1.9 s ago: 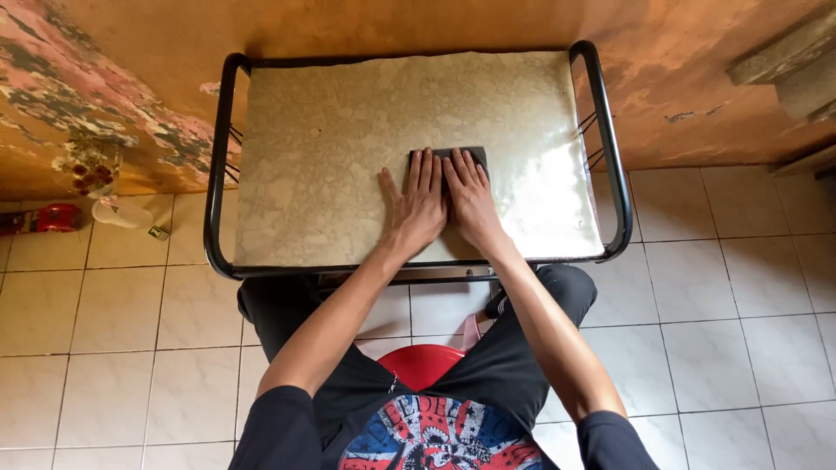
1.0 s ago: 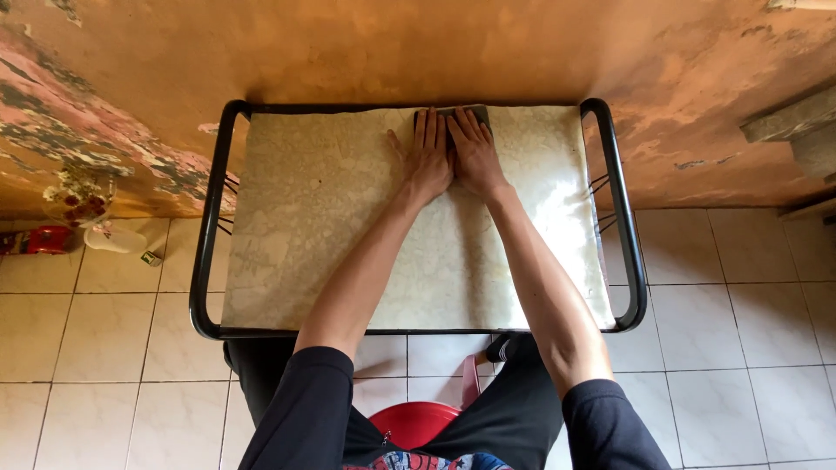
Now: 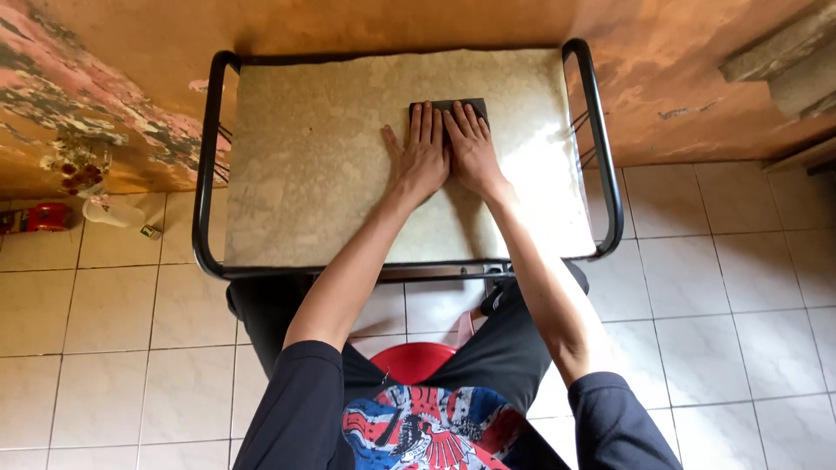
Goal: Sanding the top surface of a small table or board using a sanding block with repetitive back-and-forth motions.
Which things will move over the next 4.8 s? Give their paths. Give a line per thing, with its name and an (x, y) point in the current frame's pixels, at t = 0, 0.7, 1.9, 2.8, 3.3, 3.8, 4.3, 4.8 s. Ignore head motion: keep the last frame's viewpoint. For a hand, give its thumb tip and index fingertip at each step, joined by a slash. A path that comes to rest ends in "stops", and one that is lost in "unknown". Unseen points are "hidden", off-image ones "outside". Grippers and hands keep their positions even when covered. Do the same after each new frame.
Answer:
dark gray folded sanding pad: (449, 128) (466, 225) (465, 103) (472, 101) (484, 176) (496, 210) (505, 224) (507, 134)
left hand: (446, 147)/(439, 113) (464, 258)/(455, 213) (461, 120)/(457, 88) (473, 117)/(460, 85) (480, 203)/(475, 163) (493, 238)/(486, 195) (498, 257)/(494, 211) (506, 151)/(498, 118)
right hand: (451, 150)/(444, 114) (476, 256)/(462, 214) (471, 126)/(460, 87) (471, 116)/(468, 85) (487, 205)/(481, 162) (501, 242)/(494, 197) (508, 256)/(500, 212) (510, 148)/(504, 115)

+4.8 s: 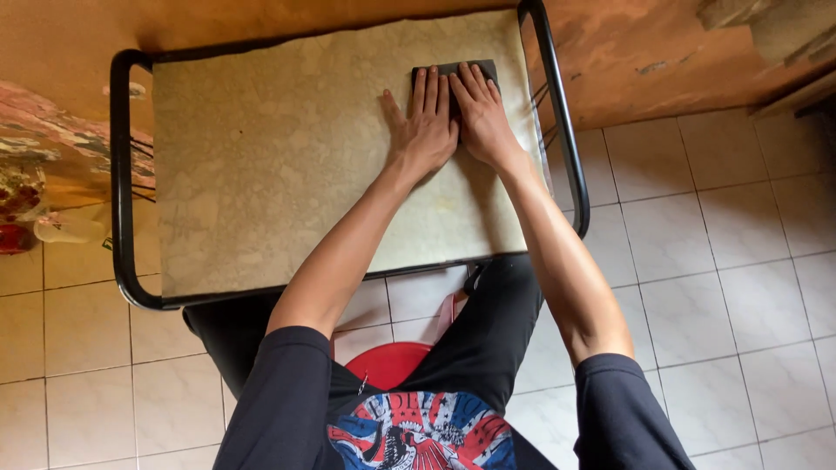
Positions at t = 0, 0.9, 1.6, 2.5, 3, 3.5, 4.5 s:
dark gray folded sanding pad: (456, 95) (460, 48) (483, 175) (496, 155) (489, 79) (485, 34) (499, 157)
left hand: (455, 115)/(444, 77) (460, 69)/(447, 29) (481, 208)/(473, 163) (493, 185)/(488, 141) (491, 97)/(480, 59) (489, 50)/(477, 15) (499, 185)/(489, 141)
right hand: (461, 110)/(451, 73) (469, 68)/(455, 27) (489, 208)/(480, 161) (504, 186)/(496, 136) (494, 88)/(489, 51) (497, 52)/(485, 8) (507, 178)/(496, 137)

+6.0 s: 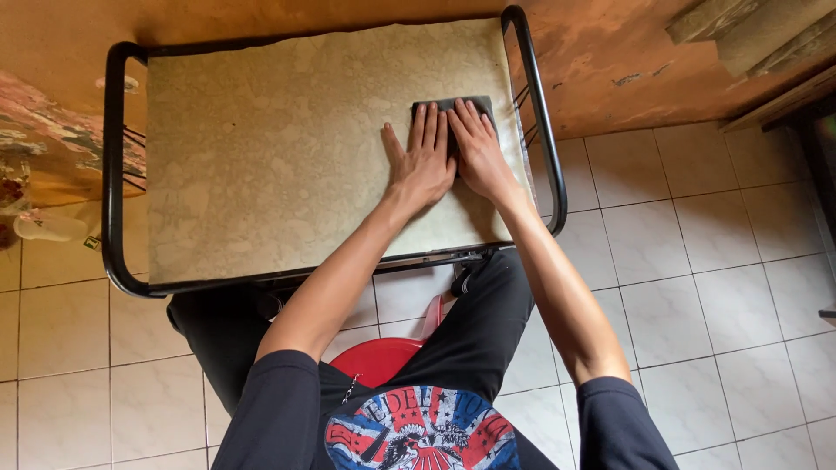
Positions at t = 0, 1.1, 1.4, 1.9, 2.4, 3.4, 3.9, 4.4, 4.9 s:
dark gray folded sanding pad: (453, 131) (452, 42) (446, 39) (398, 52) (391, 126) (365, 211) (362, 210) (342, 183) (336, 115)
left hand: (452, 160)/(444, 115) (453, 64)/(441, 26) (444, 59)/(434, 24) (399, 72)/(385, 35) (389, 152)/(377, 112) (356, 246)/(351, 199) (356, 242)/(350, 195) (336, 209)/(328, 165) (329, 135)/(322, 96)
right hand: (462, 158)/(449, 112) (460, 60)/(447, 24) (452, 61)/(439, 20) (407, 70)/(392, 33) (402, 146)/(387, 110) (370, 238)/(355, 198) (370, 232)/(353, 195) (351, 202)/(330, 165) (342, 134)/(321, 96)

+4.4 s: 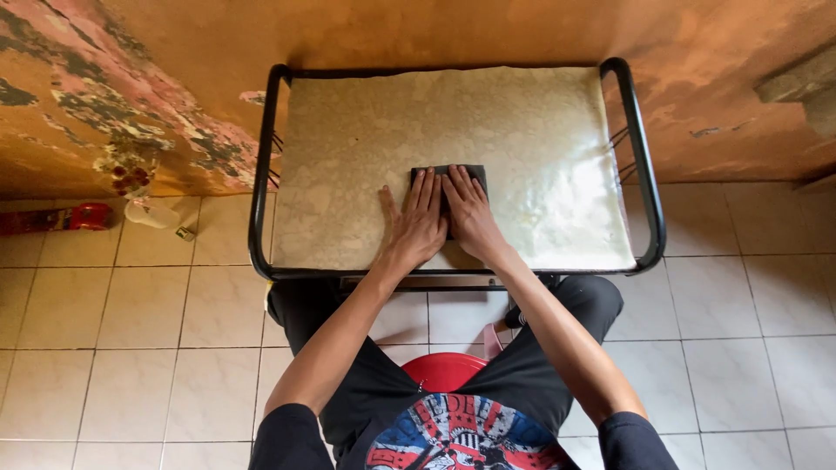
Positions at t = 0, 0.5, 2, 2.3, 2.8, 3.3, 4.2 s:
dark gray folded sanding pad: (449, 196) (446, 137) (421, 104) (412, 150) (404, 201) stops
left hand: (442, 218)/(440, 178) (438, 154)/(438, 119) (412, 115)/(412, 84) (405, 167)/(401, 134) (385, 224)/(392, 214) (386, 219)/(385, 216) (391, 210)/(393, 206)
right hand: (453, 214)/(441, 179) (448, 154)/(438, 119) (424, 121)/(414, 84) (417, 169)/(402, 134) (423, 225)/(420, 211) (432, 221)/(433, 218) (429, 217)/(430, 215)

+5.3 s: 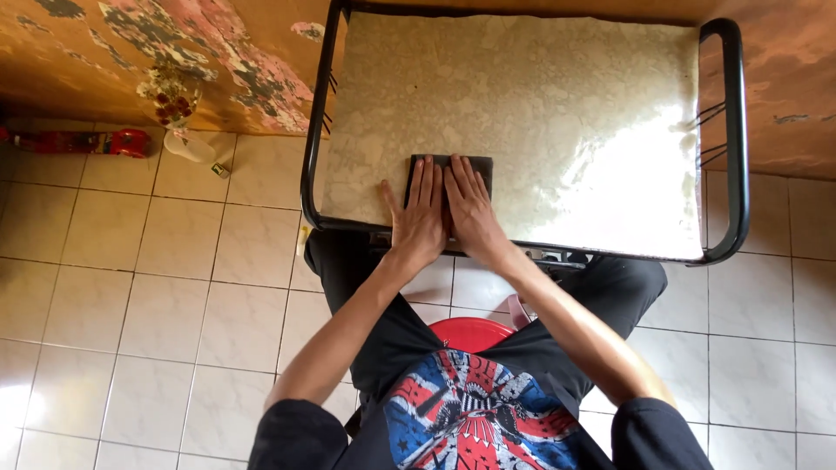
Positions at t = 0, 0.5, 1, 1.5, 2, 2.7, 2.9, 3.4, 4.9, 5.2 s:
dark gray folded sanding pad: (449, 188) (441, 133) (441, 50) (438, 34) (415, 84) (395, 174) (399, 183) (360, 185) (376, 49) (381, 28)
left hand: (438, 219)/(438, 169) (429, 157)/(430, 109) (438, 60)/(431, 24) (433, 42)/(426, 8) (409, 97)/(405, 62) (391, 191)/(385, 153) (388, 212)/(392, 164) (355, 220)/(356, 167) (374, 77)/(369, 28) (375, 56)/(376, 9)
right hand: (459, 211)/(443, 169) (454, 150)/(435, 112) (441, 61)/(436, 25) (436, 44)/(433, 9) (423, 91)/(407, 63) (414, 214)/(387, 165) (417, 219)/(387, 176) (367, 216)/(342, 177) (394, 69)/(367, 31) (393, 49)/(371, 9)

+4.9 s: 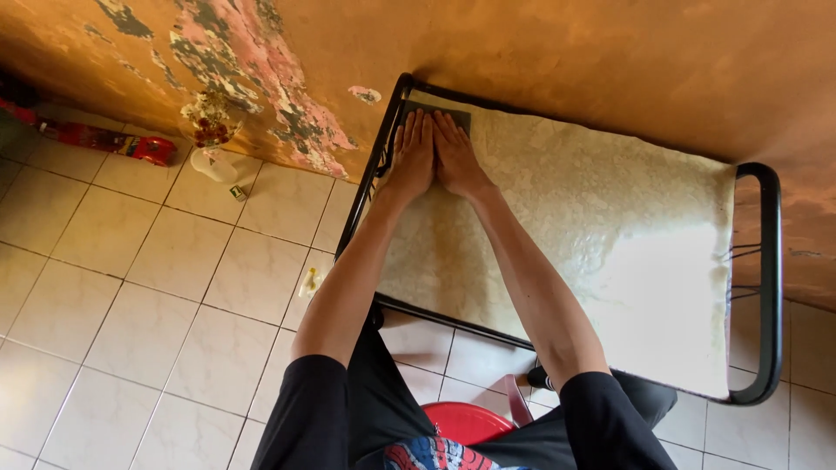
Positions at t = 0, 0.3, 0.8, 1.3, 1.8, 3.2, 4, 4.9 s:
dark gray folded sanding pad: (431, 134) (439, 115) (436, 136) (412, 198) (399, 248) (413, 267) (448, 142) (453, 154)
left hand: (423, 159)/(429, 115) (427, 138)/(437, 98) (418, 160)/(432, 120) (398, 230)/(409, 186) (388, 282)/(394, 237) (411, 297)/(410, 249) (433, 167)/(446, 122) (441, 173)/(455, 135)
right hand: (445, 156)/(426, 118) (447, 136)/(433, 99) (436, 161)/(431, 120) (415, 231)/(406, 187) (398, 278)/(390, 238) (419, 307)/(414, 256) (457, 168)/(448, 122) (464, 185)/(456, 137)

